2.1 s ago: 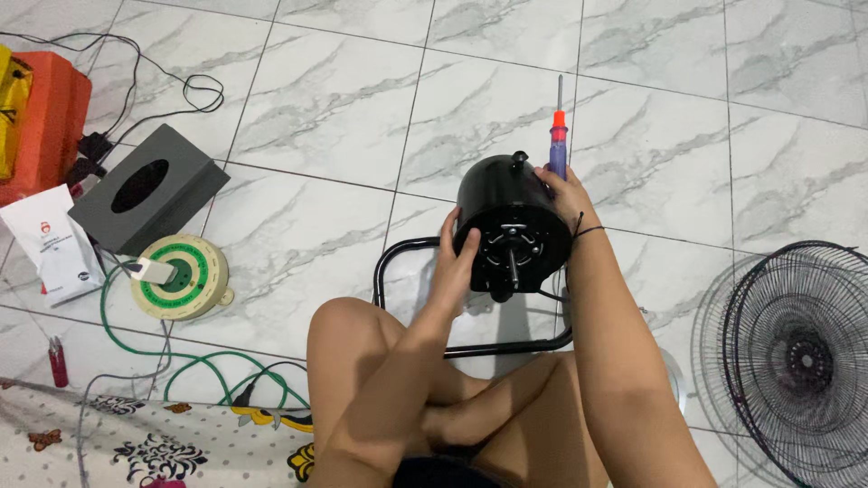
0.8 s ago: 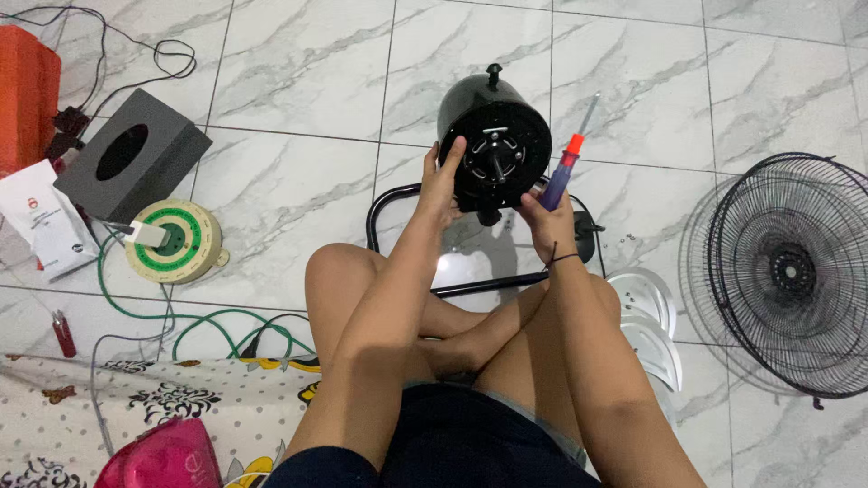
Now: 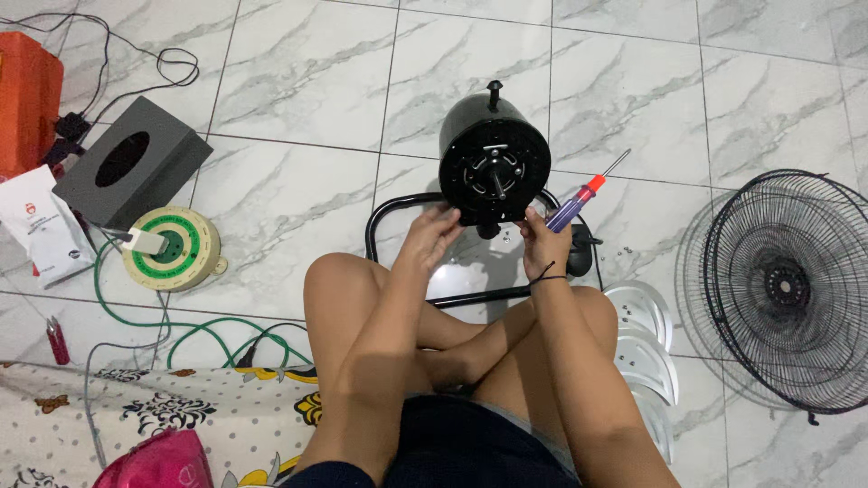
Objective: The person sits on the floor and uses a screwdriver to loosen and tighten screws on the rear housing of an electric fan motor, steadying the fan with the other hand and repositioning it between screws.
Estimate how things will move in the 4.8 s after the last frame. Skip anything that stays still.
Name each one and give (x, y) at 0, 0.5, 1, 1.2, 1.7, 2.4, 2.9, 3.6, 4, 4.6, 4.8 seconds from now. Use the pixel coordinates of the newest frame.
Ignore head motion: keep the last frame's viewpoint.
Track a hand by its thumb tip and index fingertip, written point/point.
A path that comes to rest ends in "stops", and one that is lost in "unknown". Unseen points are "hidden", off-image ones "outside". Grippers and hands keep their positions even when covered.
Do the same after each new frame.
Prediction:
black fan motor on tubular stand: (494, 160) (499, 155) (497, 156) (501, 158) (503, 175) (501, 189) (511, 165) (517, 147) stops
purple and orange screwdriver: (587, 191) (593, 181) (596, 197) (589, 261) (533, 260) (530, 266) (528, 271) (503, 171) (495, 185) (489, 178) (487, 177)
left hand: (458, 211)/(459, 199) (466, 206)/(472, 203) (466, 208)/(472, 201) (468, 213)/(474, 207) (466, 238)/(469, 231) (463, 252)/(467, 247) (473, 226)/(480, 221) (490, 201)/(490, 193) (490, 204)/(489, 196) (484, 204)/(486, 196) (482, 205)/(484, 197)
right hand: (528, 205)/(546, 211) (535, 202)/(553, 204) (573, 221)/(582, 204) (574, 264)/(586, 256) (536, 253)/(530, 250) (504, 244)/(503, 235) (530, 265)/(525, 258) (512, 173)/(504, 165) (511, 178)/(505, 179) (504, 169)/(498, 170) (503, 169)/(500, 169)

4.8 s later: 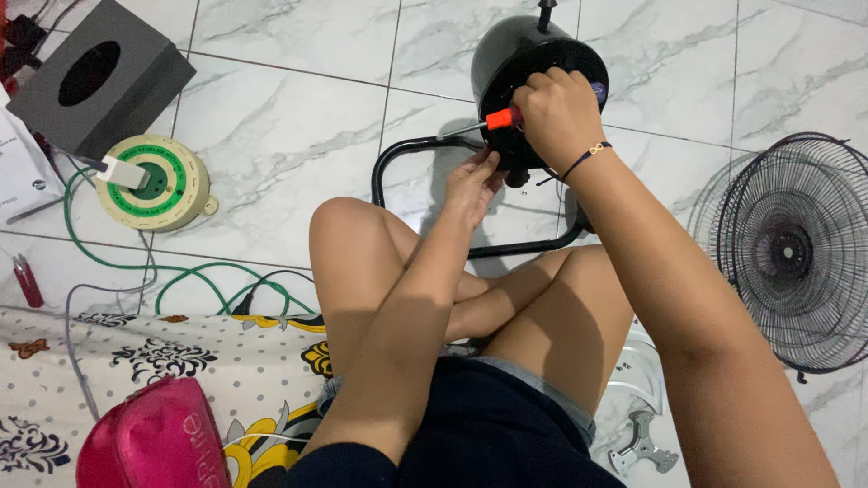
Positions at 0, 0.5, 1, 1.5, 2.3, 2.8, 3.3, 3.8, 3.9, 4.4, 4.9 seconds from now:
purple and orange screwdriver: (510, 117) (519, 112) (540, 105) (518, 109) (514, 107) (514, 96) (522, 95) (522, 95) (520, 94) (516, 101) (554, 84)
left hand: (497, 149)/(498, 142) (499, 151)/(501, 146) (501, 150)/(503, 145) (500, 150)/(502, 144) (498, 150)/(500, 141) (496, 148)/(499, 143) (499, 144)/(500, 152) (505, 121)/(492, 157) stops
right hand: (528, 108)/(525, 108) (535, 111)/(527, 105) (541, 110)/(535, 102) (535, 112)/(524, 104) (532, 100)/(524, 99) (522, 106)/(527, 97) (517, 113)/(531, 95) (517, 112)/(534, 100) (515, 111)/(530, 98) (520, 110)/(525, 102) (556, 94)/(576, 64)

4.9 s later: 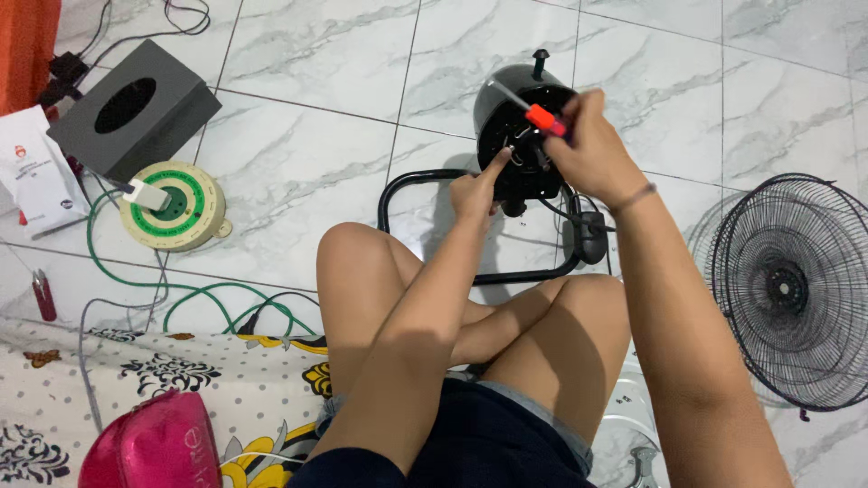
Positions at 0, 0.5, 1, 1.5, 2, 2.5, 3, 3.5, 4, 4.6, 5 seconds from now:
purple and orange screwdriver: (549, 125) (552, 195) (544, 185) (545, 183) (533, 184) (527, 191) (521, 184) (530, 184) (524, 189) stops
right hand: (551, 134)/(569, 108) (561, 223)/(561, 198) (557, 213)/(553, 191) (565, 205)/(545, 179) (547, 231)/(537, 184) (526, 243)/(526, 213) (517, 245)/(517, 215) (515, 233)/(528, 218) (510, 232)/(534, 222) (521, 237)/(534, 213) (515, 255)/(517, 223)

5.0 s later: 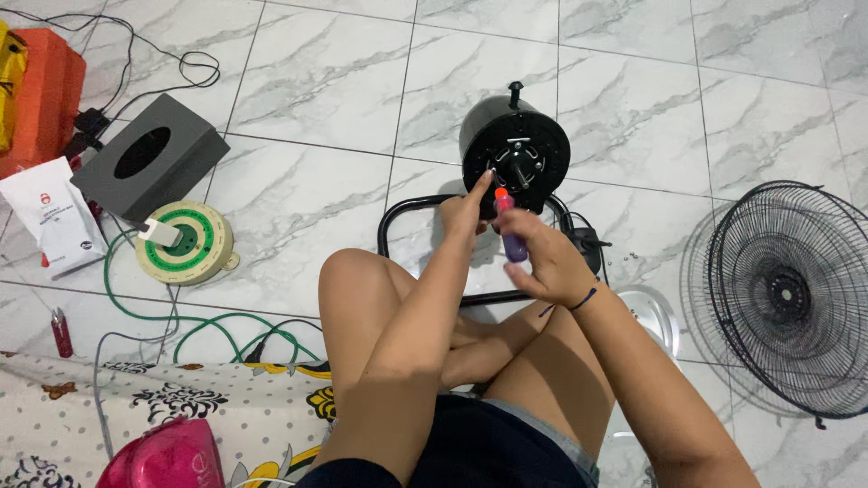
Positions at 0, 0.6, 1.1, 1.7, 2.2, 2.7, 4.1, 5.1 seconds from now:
right hand: (503, 265)/(502, 233) (488, 259)/(491, 234) (489, 227)/(503, 221) (504, 218)/(527, 203) (502, 234)/(532, 217) (509, 255)/(513, 225) (516, 259)/(509, 236) (499, 241)/(509, 224)

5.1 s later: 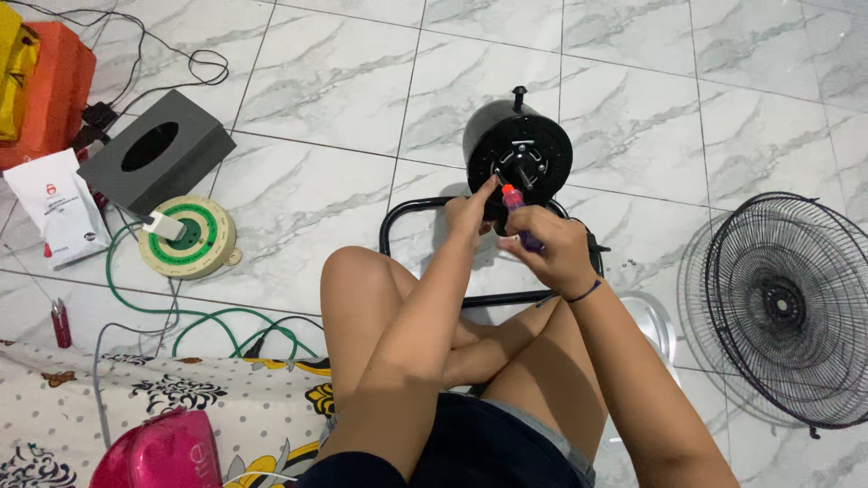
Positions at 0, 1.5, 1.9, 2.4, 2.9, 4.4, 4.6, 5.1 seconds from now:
left hand: (494, 179)/(486, 203) (461, 160)/(494, 182) (465, 161)/(493, 185) (466, 161)/(492, 190) (468, 161)/(494, 192) (469, 161)/(495, 188) (466, 158)/(494, 184) (476, 155)/(500, 207)
right hand: (501, 242)/(511, 227) (512, 231)/(523, 215) (526, 256)/(527, 224) (527, 229)/(538, 214) (530, 232)/(531, 204) (522, 234)/(527, 215) (509, 247)/(517, 219) (536, 233)/(536, 212)

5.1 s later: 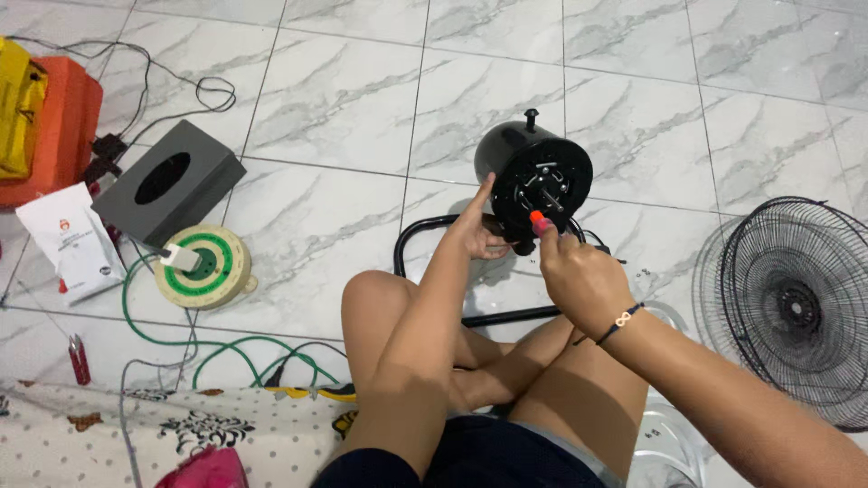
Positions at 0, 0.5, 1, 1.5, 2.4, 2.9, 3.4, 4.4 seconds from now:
purple and orange screwdriver: (541, 224) (561, 223) (551, 222) (562, 223) (613, 224) (599, 221) (589, 215) (592, 219)
left hand: (488, 174)/(511, 223) (491, 173)/(513, 221) (494, 175)/(515, 215) (494, 175)/(513, 219) (531, 214)/(510, 213) (530, 215)/(500, 216) (530, 223)/(501, 216) (532, 232)/(503, 218)
right hand: (555, 254)/(554, 232) (586, 236)/(576, 230) (578, 251)/(571, 223) (576, 236)/(578, 228) (628, 258)/(629, 228) (613, 252)/(609, 225) (605, 251)/(597, 216) (604, 238)/(612, 232)

